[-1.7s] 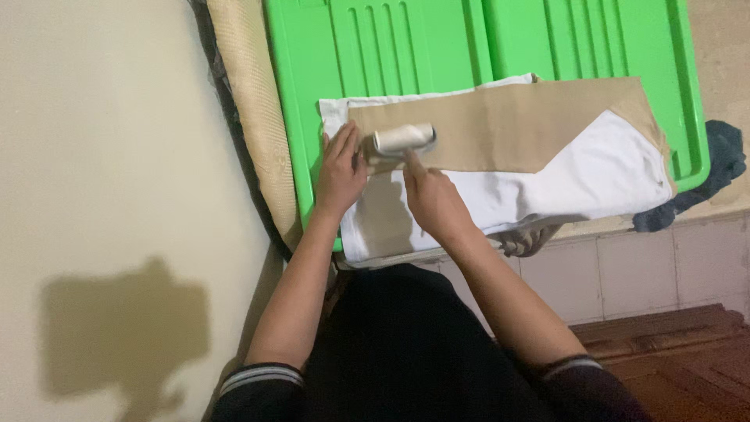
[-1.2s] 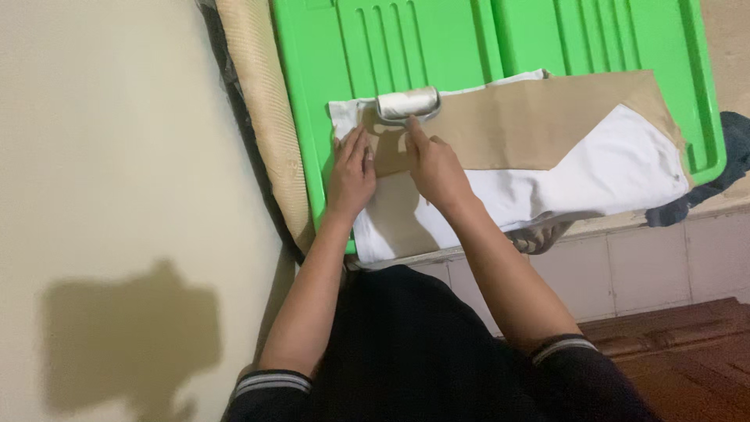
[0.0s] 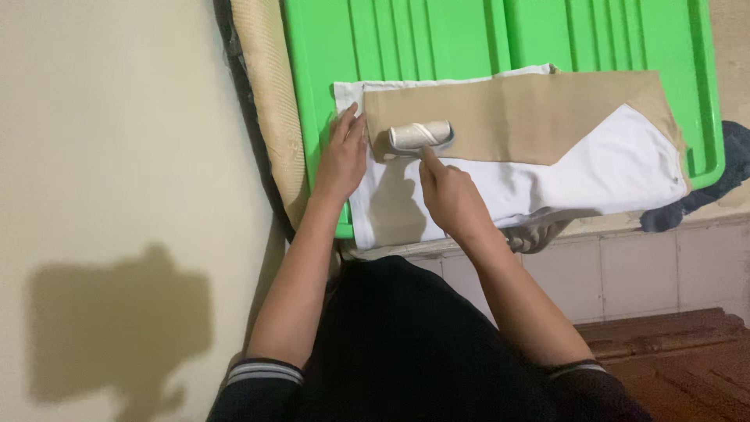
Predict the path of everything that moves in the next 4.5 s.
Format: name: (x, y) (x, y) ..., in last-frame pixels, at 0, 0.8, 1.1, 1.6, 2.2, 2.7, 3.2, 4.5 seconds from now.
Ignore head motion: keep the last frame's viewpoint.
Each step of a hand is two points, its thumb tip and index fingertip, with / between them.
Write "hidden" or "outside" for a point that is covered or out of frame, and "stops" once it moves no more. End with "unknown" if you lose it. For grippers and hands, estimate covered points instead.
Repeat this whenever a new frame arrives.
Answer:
lint roller with gray handle: (421, 137) (393, 138) (384, 113) (382, 101) (391, 127) (401, 159) (514, 66) outside
left hand: (362, 141)/(362, 116) (330, 136)/(328, 108) (330, 138)/(330, 109) (333, 140)/(332, 110) (336, 136)/(337, 109) (348, 118)/(344, 99) (419, 103)/(416, 79) (433, 74)/(423, 40)
right hand: (424, 169)/(424, 146) (398, 164)/(396, 149) (389, 136)/(386, 120) (393, 125)/(392, 114) (395, 157)/(394, 140) (404, 196)/(399, 177) (531, 122)/(543, 99) (668, 18)/outside

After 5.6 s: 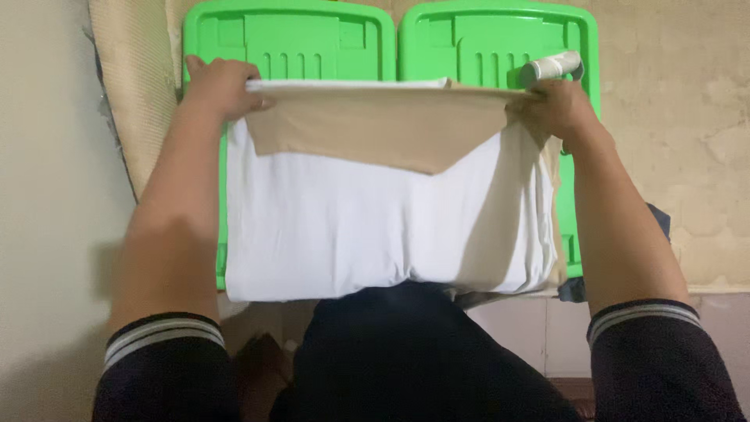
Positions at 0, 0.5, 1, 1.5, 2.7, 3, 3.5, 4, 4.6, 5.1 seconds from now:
lint roller with gray handle: (554, 68) (554, 68) (554, 68) (554, 68) (554, 68) (554, 68) (554, 68) (568, 59) (568, 146) (562, 151)
white and tan shirt: (393, 185) (390, 214) (397, 214) (400, 190) stops
left hand: (267, 110)/(253, 89) (238, 179)/(250, 170) (246, 199)/(257, 187) (357, 171)/(345, 143) (310, 159)/(291, 131) (310, 171)/(277, 145) (375, 168)/(349, 135) (466, 172)/(474, 148) stops
right hand: (514, 107)/(530, 99) (533, 179)/(529, 168) (533, 196)/(524, 182) (443, 170)/(444, 142) (465, 168)/(471, 136) (500, 165)/(514, 143) (532, 133)/(570, 115) (545, 115)/(568, 100) (526, 208)/(534, 182) (526, 212)/(534, 181)

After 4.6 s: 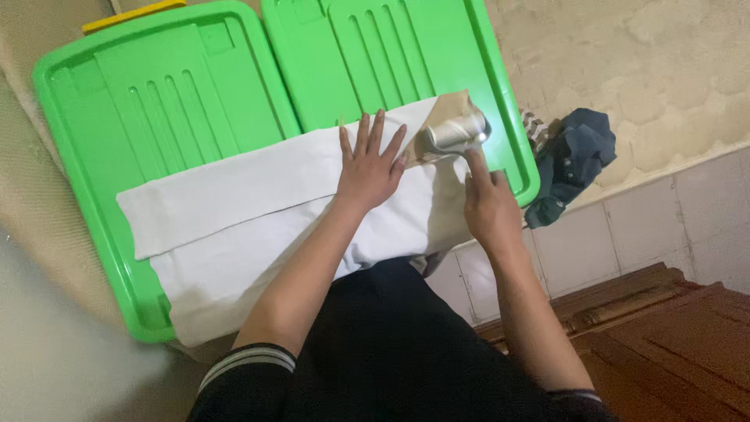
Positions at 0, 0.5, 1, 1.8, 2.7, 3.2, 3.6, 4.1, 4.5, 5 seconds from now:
lint roller with gray handle: (457, 132) (453, 140) (452, 117) (460, 140) (434, 146) (431, 147) (421, 124) (413, 105) (423, 126) (433, 149)
left hand: (402, 159)/(403, 126) (404, 161)/(405, 127) (405, 161)/(405, 127) (405, 159)/(404, 126) (397, 163)/(392, 127) (399, 165)/(389, 126) stops
right hand: (470, 180)/(470, 151) (471, 184)/(470, 150) (474, 151)/(468, 125) (481, 182)/(479, 149) (452, 192)/(450, 159) (457, 191)/(451, 160) (451, 163)/(445, 132) (434, 150)/(436, 115) (448, 169)/(446, 137) (453, 191)/(451, 158)

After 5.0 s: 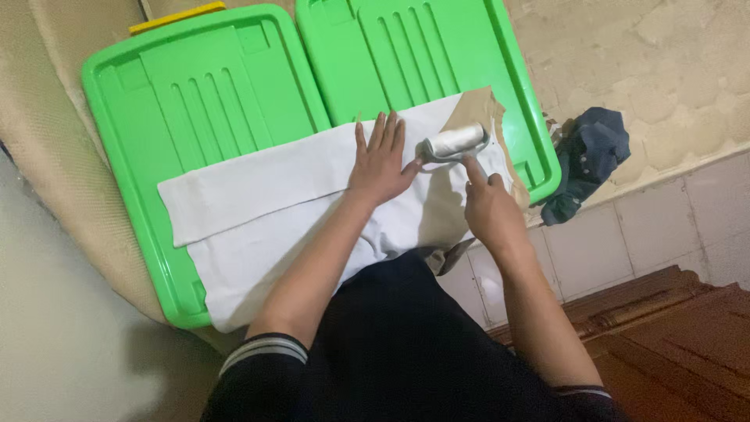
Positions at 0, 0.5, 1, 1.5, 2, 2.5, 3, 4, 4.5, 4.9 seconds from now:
lint roller with gray handle: (457, 142) (428, 139) (433, 150) (428, 132) (418, 106) (430, 139) (434, 149) (402, 149) (395, 122) (392, 118)
left hand: (417, 162)/(399, 120) (394, 171)/(371, 127) (400, 174)/(371, 126) (399, 175)/(372, 127) (398, 178)/(373, 130) (401, 176)/(373, 129) (399, 174)/(372, 128) (366, 170)/(349, 137) stops
right hand: (469, 187)/(467, 154) (440, 189)/(438, 156) (448, 191)/(441, 159) (443, 170)/(438, 144) (431, 149)/(429, 119) (441, 184)/(439, 151) (443, 195)/(443, 161) (418, 197)/(415, 164) (401, 168)/(403, 134) (398, 166)/(401, 129)

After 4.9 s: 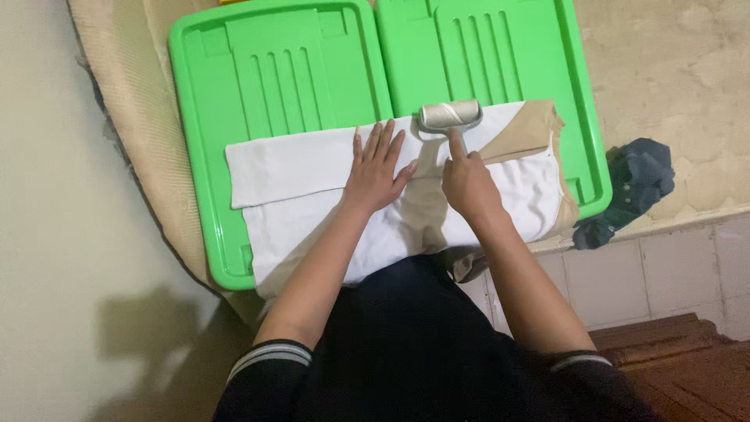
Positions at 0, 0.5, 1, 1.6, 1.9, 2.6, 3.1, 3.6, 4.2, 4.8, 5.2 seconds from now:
lint roller with gray handle: (450, 116) (455, 160) (457, 164) (410, 165) (410, 178) (405, 155) (395, 126) (399, 134) (408, 168) (370, 177) (374, 175)
left hand: (413, 167)/(399, 131) (411, 168)/(398, 132) (411, 168)/(397, 134) (371, 170)/(363, 140) (370, 169)/(359, 138) (372, 182)/(359, 143) (374, 181)/(363, 150) (374, 181)/(363, 151) (369, 182)/(362, 145) (331, 167)/(318, 139) (336, 172)/(319, 140)
right hand: (448, 164)/(456, 128) (460, 204)/(461, 170) (458, 211)/(464, 177) (413, 211)/(417, 178) (417, 225)/(415, 188) (418, 196)/(413, 163) (402, 168)/(400, 135) (406, 180)/(405, 146) (415, 213)/(415, 179) (381, 225)/(381, 188) (380, 221)/(381, 185)

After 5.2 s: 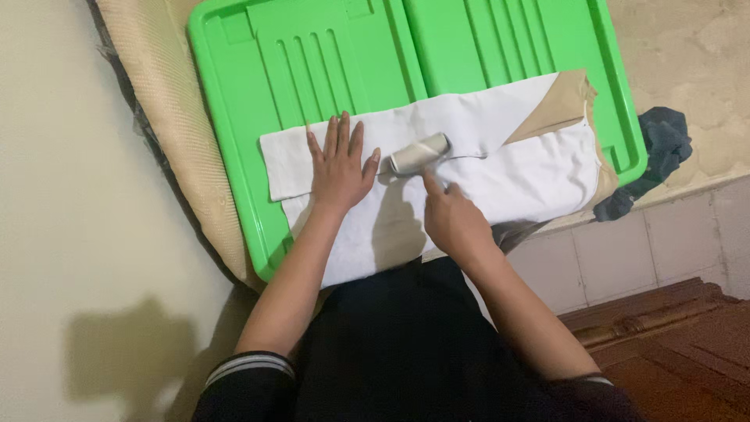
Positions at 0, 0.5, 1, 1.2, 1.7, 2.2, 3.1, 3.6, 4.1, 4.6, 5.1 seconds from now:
lint roller with gray handle: (420, 155) (408, 123) (409, 114) (406, 105) (419, 140) (429, 161) (388, 166) (376, 133) (373, 115) (382, 144) (382, 158)
left hand: (376, 155)/(357, 124) (376, 161)/(359, 125) (379, 160)/(360, 126) (377, 161)/(359, 127) (376, 159)/(357, 127) (365, 150)/(357, 126) (344, 171)/(326, 142) (342, 174)/(324, 144) (331, 170)/(320, 144) (327, 168)/(319, 143) (322, 169)/(318, 143)
right hand: (428, 201)/(426, 164) (413, 173)/(415, 139) (423, 160)/(417, 125) (419, 152)/(416, 117) (431, 187)/(425, 153) (438, 210)/(435, 170) (402, 212)/(398, 177) (385, 177)/(384, 140) (384, 159)/(380, 123) (398, 187)/(395, 149) (396, 203)/(392, 163)

